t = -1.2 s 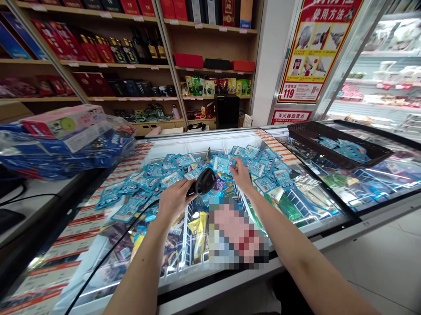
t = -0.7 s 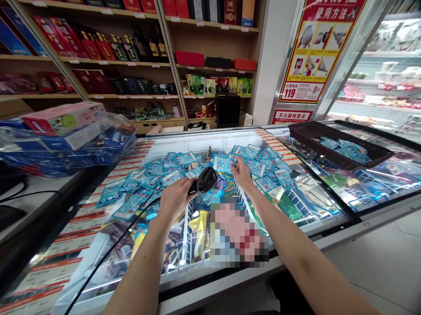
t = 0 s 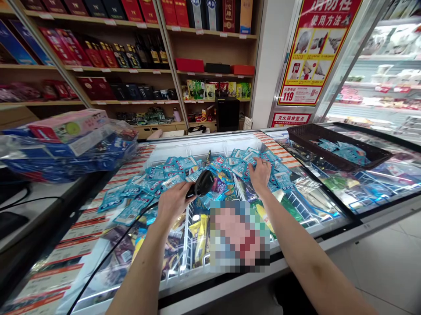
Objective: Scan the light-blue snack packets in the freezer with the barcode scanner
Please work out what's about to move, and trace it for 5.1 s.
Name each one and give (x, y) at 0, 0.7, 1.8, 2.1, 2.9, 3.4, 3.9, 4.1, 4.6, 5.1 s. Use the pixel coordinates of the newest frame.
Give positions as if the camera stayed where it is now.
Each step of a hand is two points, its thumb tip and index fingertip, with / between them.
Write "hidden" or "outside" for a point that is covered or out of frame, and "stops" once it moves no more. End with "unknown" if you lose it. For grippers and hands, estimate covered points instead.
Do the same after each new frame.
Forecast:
black barcode scanner: (202, 184) (199, 186) (194, 192) (196, 192) (204, 192) (206, 192) (200, 195) (196, 196) (194, 195) (194, 193)
light-blue snack packet: hidden hidden (211, 178) (217, 176) (227, 176) (234, 173) (241, 175) hidden hidden hidden
left hand: (195, 194)/(194, 184) (190, 197)/(191, 186) (185, 205)/(185, 193) (188, 206)/(188, 193) (196, 205)/(194, 196) (197, 205)/(196, 195) (191, 207)/(191, 195) (188, 208)/(188, 197) (186, 208)/(186, 195) (186, 205)/(185, 192)
right hand: (252, 164)/(255, 158) (240, 169)/(238, 166) (218, 181)/(217, 172) (221, 185)/(222, 170) (233, 183)/(234, 170) (238, 179)/(241, 168) (240, 180)/(237, 174) (240, 176)/(236, 172) (242, 174)/(238, 168) (228, 176)/(224, 168)

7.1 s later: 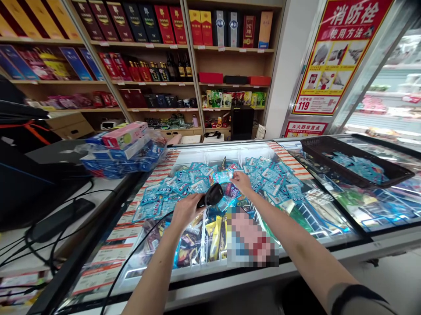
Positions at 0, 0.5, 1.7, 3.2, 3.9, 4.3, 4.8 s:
black barcode scanner: (212, 196) (222, 192) (220, 200) (202, 203) (214, 200) (218, 200) (218, 200)
light-blue snack packet: hidden hidden hidden (223, 187) (232, 186) (236, 186) (237, 185)
left hand: (205, 206)/(205, 196) (214, 203)/(214, 193) (211, 211)/(212, 201) (194, 216)/(196, 203) (206, 212)/(206, 200) (209, 210)/(209, 199) (210, 211)/(210, 200)
right hand: (231, 179)/(232, 178) (239, 184)/(240, 183) (250, 189)/(247, 183) (225, 189)/(227, 181) (237, 189)/(233, 177) (240, 190)/(236, 179) (242, 189)/(238, 178)

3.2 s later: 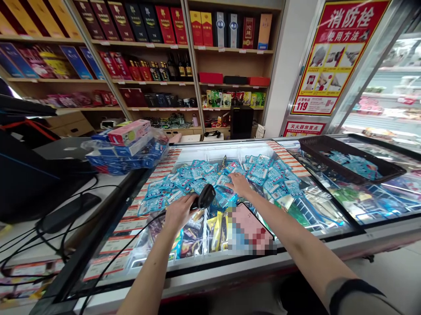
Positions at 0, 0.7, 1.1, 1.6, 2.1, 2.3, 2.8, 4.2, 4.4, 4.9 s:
black barcode scanner: (205, 197) (216, 194) (219, 193) (220, 194) (219, 196) (219, 197) (219, 198) (154, 187) (155, 183) (181, 176)
light-blue snack packet: (224, 182) (233, 181) (237, 180) (237, 180) (253, 179) hidden hidden hidden hidden hidden
left hand: (197, 208)/(198, 197) (208, 204)/(208, 194) (212, 203)/(211, 193) (212, 204)/(212, 194) (212, 206)/(213, 195) (212, 207)/(213, 196) (211, 209)/(212, 198) (154, 199)/(148, 193) (157, 193)/(150, 187) (183, 184)/(176, 183)
right hand: (226, 184)/(228, 177) (238, 183)/(234, 173) (241, 184)/(237, 174) (242, 184)/(238, 173) (251, 183)/(251, 172) (250, 184)/(249, 176) (258, 180)/(258, 171) (197, 178)/(199, 167) (187, 174)/(191, 163) (198, 180)/(200, 171)

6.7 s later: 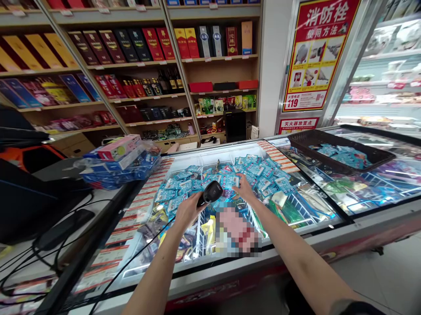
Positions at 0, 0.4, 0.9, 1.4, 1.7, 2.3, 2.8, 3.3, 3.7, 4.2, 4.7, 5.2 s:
black barcode scanner: (211, 192) (216, 191) (220, 193) (217, 193) (204, 193) (197, 192) (193, 193) (193, 193) (197, 193) (210, 194) stops
light-blue snack packet: (230, 181) (230, 182) (230, 182) (231, 181) (248, 177) hidden hidden hidden hidden hidden hidden hidden
light-blue snack packet: hidden hidden hidden hidden hidden hidden (209, 185) (215, 180) (226, 175) stops
left hand: (206, 203)/(205, 195) (209, 203)/(210, 193) (211, 204)/(213, 194) (209, 204)/(210, 194) (198, 204)/(198, 195) (190, 203)/(190, 193) (187, 203)/(187, 195) (187, 203)/(187, 194) (190, 202)/(191, 194) (202, 203)/(204, 195) stops
right hand: (235, 186)/(236, 175) (236, 187)/(234, 175) (236, 187)/(234, 174) (238, 184)/(239, 173) (242, 182)/(245, 171) (234, 182)/(234, 176) (208, 187)/(204, 178) (213, 185)/(217, 177) (232, 178)/(234, 174) stops

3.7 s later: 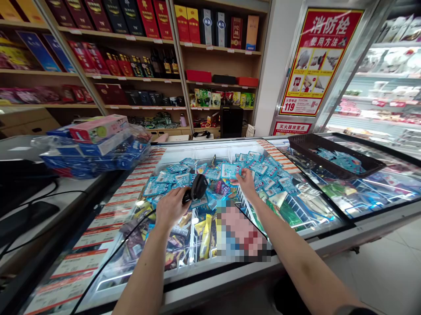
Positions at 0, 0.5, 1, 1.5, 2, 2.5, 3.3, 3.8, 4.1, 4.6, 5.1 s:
black barcode scanner: (197, 188) (212, 190) (213, 191) (213, 193) (211, 191) (207, 190) (203, 186) (199, 184) (201, 185) (209, 188) (209, 191)
light-blue snack packet: (230, 171) (227, 175) (228, 173) (229, 173) (240, 168) (245, 173) hidden hidden hidden hidden hidden
light-blue snack packet: hidden hidden hidden hidden hidden hidden (217, 175) (217, 174) (222, 177) (228, 171) (227, 171)
left hand: (189, 199)/(189, 189) (204, 200)/(206, 190) (204, 201)/(206, 190) (204, 202)/(206, 192) (202, 200)/(205, 191) (200, 199)/(201, 190) (195, 195)/(195, 187) (192, 195)/(192, 186) (193, 195)/(194, 186) (200, 198)/(201, 189) (201, 201)/(202, 191)
right hand: (237, 173)/(238, 170) (234, 176)/(236, 174) (237, 175)/(237, 171) (236, 174)/(238, 172) (248, 171)/(251, 166) (249, 172)/(251, 166) (221, 183)/(217, 179) (219, 178)/(219, 171) (223, 171)/(228, 167) (236, 172)/(237, 175) (235, 173)/(235, 175)

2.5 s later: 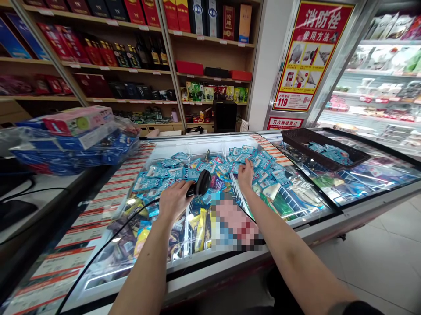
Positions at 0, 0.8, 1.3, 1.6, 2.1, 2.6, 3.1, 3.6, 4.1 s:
black barcode scanner: (201, 184) (196, 180) (192, 178) (194, 179) (202, 182) (203, 185) (203, 184) (185, 177) (181, 177)
light-blue snack packet: hidden (210, 170) (211, 169) (216, 171) (222, 165) (221, 165) (223, 164) (231, 163) (228, 164)
left hand: (193, 193)/(195, 184) (188, 189)/(188, 181) (185, 189)/(185, 181) (186, 189)/(187, 180) (193, 192)/(195, 183) (194, 195)/(195, 185) (193, 195)/(194, 185) (179, 188)/(178, 180) (174, 188)/(173, 180)
right hand: (243, 165)/(245, 160) (214, 177)/(211, 173) (212, 172)/(213, 165) (217, 165)/(221, 161) (230, 166)/(231, 168) (229, 167)/(229, 169) (231, 165)/(231, 164) (245, 163)/(246, 157) (235, 165)/(234, 161)

